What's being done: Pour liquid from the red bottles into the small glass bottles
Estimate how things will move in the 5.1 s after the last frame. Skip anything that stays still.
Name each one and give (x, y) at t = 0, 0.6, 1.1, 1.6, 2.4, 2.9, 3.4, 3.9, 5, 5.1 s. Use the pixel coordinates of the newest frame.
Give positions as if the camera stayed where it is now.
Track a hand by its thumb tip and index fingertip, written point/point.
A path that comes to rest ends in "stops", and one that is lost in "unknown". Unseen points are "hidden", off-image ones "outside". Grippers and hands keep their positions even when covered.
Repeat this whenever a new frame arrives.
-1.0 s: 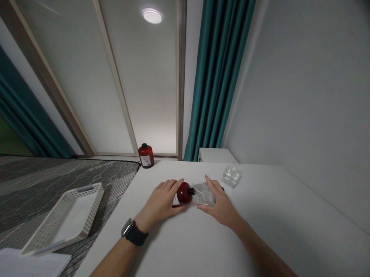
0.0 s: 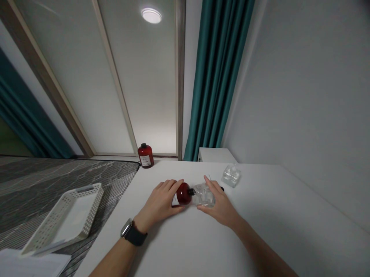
red bottle with white label: (182, 194) (181, 192) (186, 194) (187, 195) stops
square clear glass bottle: (204, 195) (204, 191) (209, 192) (211, 190) (211, 189) (212, 189) (212, 189) stops
left hand: (184, 204)/(186, 181) (183, 204)/(183, 180) (188, 207)/(187, 181) (191, 207)/(187, 181) stops
right hand: (199, 205)/(203, 175) (199, 203)/(201, 175) (205, 203)/(205, 173) (207, 202)/(204, 171) (207, 202)/(201, 169) (209, 203)/(201, 169) (209, 202)/(200, 170) (208, 202)/(200, 168) stops

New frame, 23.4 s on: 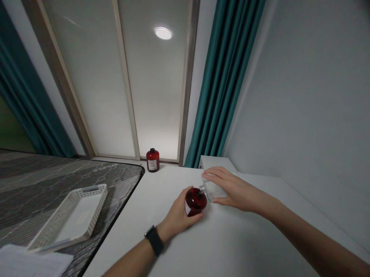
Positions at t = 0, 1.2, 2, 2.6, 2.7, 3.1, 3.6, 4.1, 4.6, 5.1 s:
right hand: (214, 201)/(200, 179) (213, 200)/(199, 179) (214, 200)/(199, 179) (213, 200)/(198, 180) (214, 200)/(198, 179) (214, 200)/(198, 180) (213, 199)/(197, 180) (214, 201)/(200, 179) (213, 201)/(206, 175) (211, 195)/(212, 176)

